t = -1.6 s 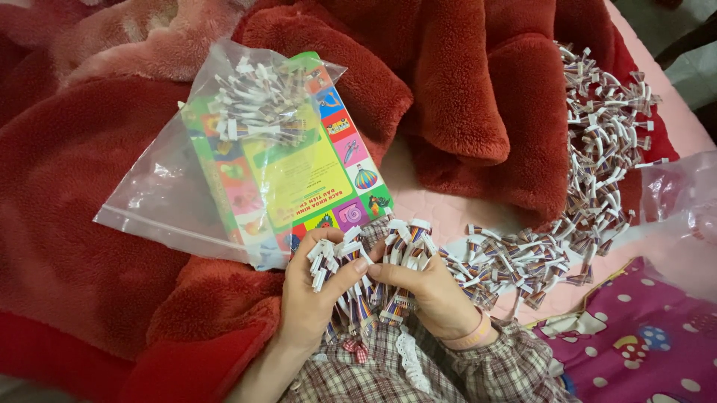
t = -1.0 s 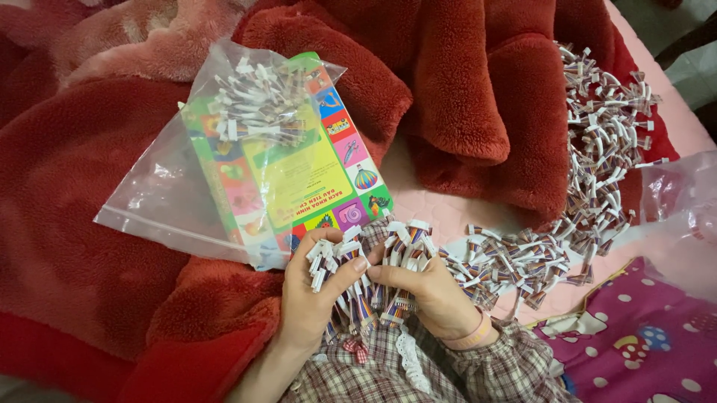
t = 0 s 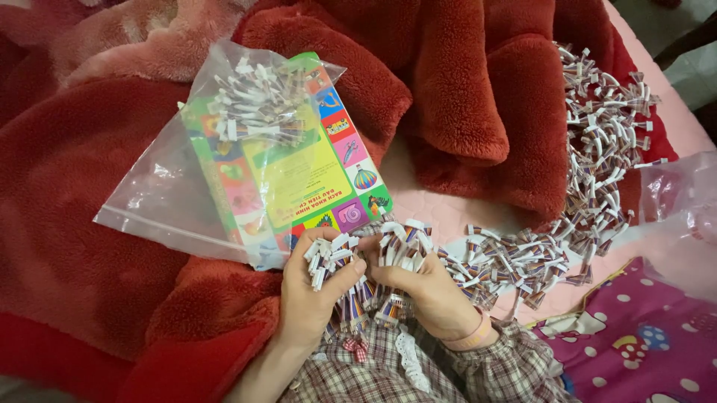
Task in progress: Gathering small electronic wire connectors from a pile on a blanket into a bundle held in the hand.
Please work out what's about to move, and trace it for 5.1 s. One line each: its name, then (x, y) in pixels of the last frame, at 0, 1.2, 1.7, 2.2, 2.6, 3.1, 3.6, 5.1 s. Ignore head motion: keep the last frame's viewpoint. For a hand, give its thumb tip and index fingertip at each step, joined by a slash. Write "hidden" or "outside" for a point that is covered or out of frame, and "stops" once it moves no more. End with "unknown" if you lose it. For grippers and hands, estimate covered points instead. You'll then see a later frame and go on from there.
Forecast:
right hand: (377, 275)/(364, 247) (372, 278)/(368, 252) (372, 279)/(368, 262) (373, 276)/(366, 256) (379, 274)/(370, 259) (377, 272)/(373, 251) (379, 270)/(376, 249) (370, 265)/(375, 245)

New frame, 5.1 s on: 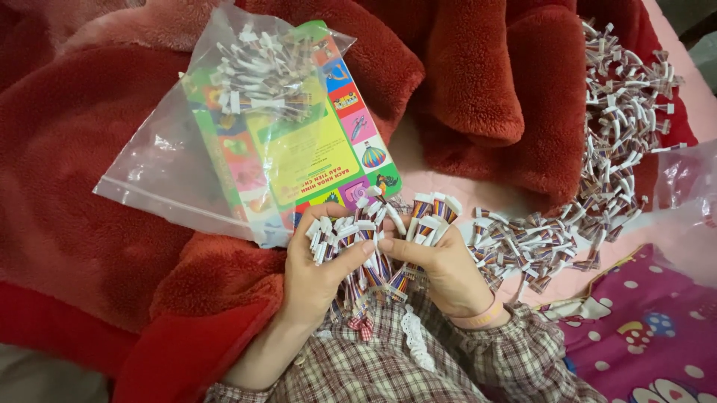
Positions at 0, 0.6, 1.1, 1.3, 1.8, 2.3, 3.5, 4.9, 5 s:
bundle of wire connectors: (370, 244) (373, 241) (376, 240) (376, 240) (379, 241) (378, 241) (310, 275) (377, 270) (375, 270)
left hand: (379, 248)/(348, 212) (376, 244)/(345, 211) (376, 243)/(344, 209) (365, 247)/(343, 213) (366, 248)/(343, 214) (366, 246)/(344, 214) (335, 302)/(300, 238) (337, 285)/(320, 256) (340, 284)/(324, 258)
right hand: (380, 247)/(386, 227) (401, 224)/(388, 218) (424, 240)/(401, 230) (428, 247)/(403, 232) (425, 251)/(431, 252) (420, 247)/(423, 247) (331, 307)/(319, 240) (353, 311)/(345, 271) (355, 311)/(347, 269)

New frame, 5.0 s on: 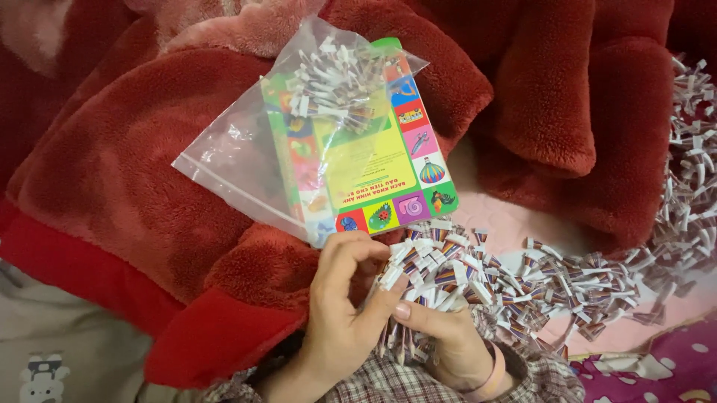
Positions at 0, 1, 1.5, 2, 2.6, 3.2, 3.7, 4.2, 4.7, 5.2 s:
left hand: (400, 286)/(387, 258) (399, 281)/(398, 266) (380, 272)/(376, 272) (400, 295)/(389, 270) (403, 287)/(394, 247) (389, 279)/(387, 279) (409, 304)/(406, 259) (378, 270)/(382, 263) (375, 273)/(384, 267) (395, 287)/(389, 273)
right hand: (405, 315)/(400, 273) (416, 293)/(398, 290) (414, 301)/(399, 268) (418, 303)/(406, 271) (418, 304)/(401, 270) (422, 299)/(413, 271) (413, 318)/(402, 284) (417, 301)/(397, 285) (413, 298)/(392, 292) (410, 307)/(404, 277)

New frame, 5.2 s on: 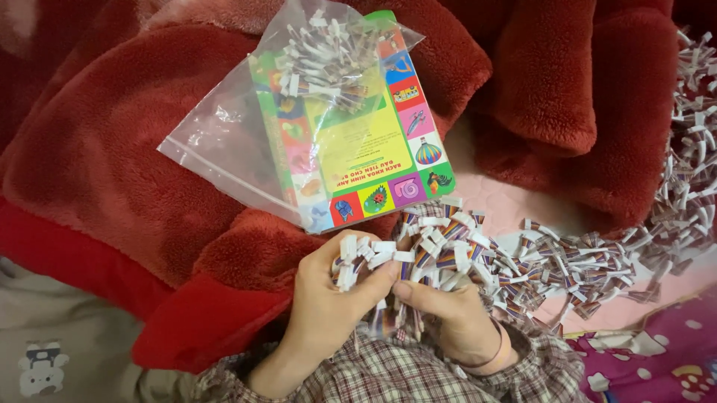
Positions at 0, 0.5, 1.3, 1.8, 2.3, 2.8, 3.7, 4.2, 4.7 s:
bundle of wire connectors: (435, 253) (435, 251) (420, 255) (406, 258) (404, 257) (391, 255) (376, 264) (369, 259) (379, 250)
left hand: (390, 275)/(383, 260) (404, 283)/(383, 241) (404, 281)/(380, 244) (388, 267)/(375, 247) (382, 260)/(379, 242) (391, 262)/(364, 216) (378, 256)/(356, 218) (371, 257)/(350, 218) (392, 268)/(362, 224)
right hand: (406, 294)/(399, 263) (415, 283)/(414, 243) (396, 290)/(382, 264) (403, 289)/(395, 260) (413, 275)/(397, 248) (394, 292)/(390, 264) (412, 307)/(403, 295) (402, 277)/(394, 278) (401, 267)/(396, 250)

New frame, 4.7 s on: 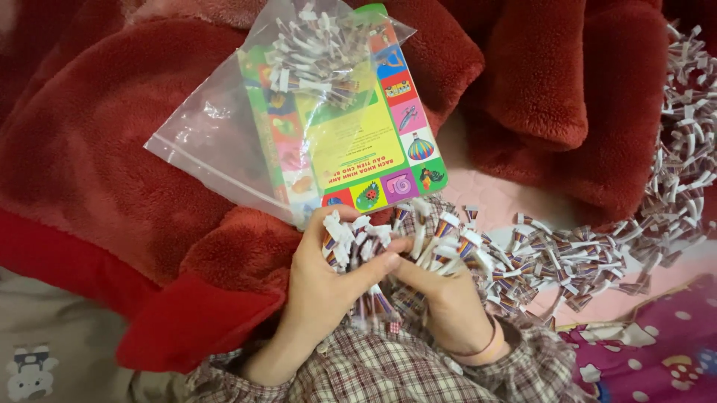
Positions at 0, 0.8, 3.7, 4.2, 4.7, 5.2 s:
bundle of wire connectors: (375, 249) (349, 255) (272, 284) (138, 235) (252, 179) hidden
clear zip bag of connectors: (279, 103) (279, 103) (279, 103) (309, 94) (299, 57) (281, 70)
left hand: (388, 266)/(357, 222) (377, 265)/(340, 220) (270, 273)/(235, 204) (152, 218)/(178, 183) (277, 152)/(275, 123) (274, 106)/(272, 87)
right hand: (397, 265)/(392, 248) (401, 276)/(394, 219) unknown

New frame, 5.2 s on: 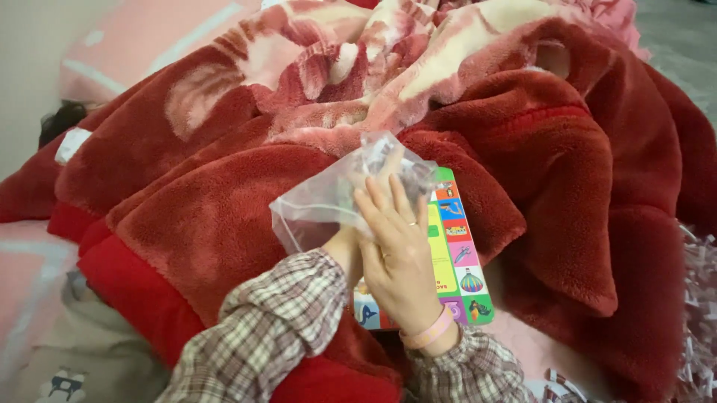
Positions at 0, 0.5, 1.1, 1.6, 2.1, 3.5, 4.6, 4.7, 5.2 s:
clear zip bag of connectors: (356, 193) (348, 206) (391, 213) stops
small bunch of wire connectors: hidden hidden hidden (456, 318) (458, 312) (453, 336) (437, 313) stops
left hand: (349, 216)/(350, 203) (359, 211)/(361, 197) (460, 332)/(462, 346) (465, 315)/(478, 343) (476, 323)/(496, 338) (475, 345)/(467, 363) (464, 346)/(463, 344) (466, 334)/(468, 338) (467, 341)/(469, 348)
right hand: (361, 228)/(353, 189) (341, 244)/(331, 210) (471, 343)/(484, 365) (514, 372)/(500, 350) (606, 385)/(608, 382) (477, 364)/(463, 374) (473, 380)/(457, 370) (471, 373)/(458, 365) (470, 373)/(456, 388)

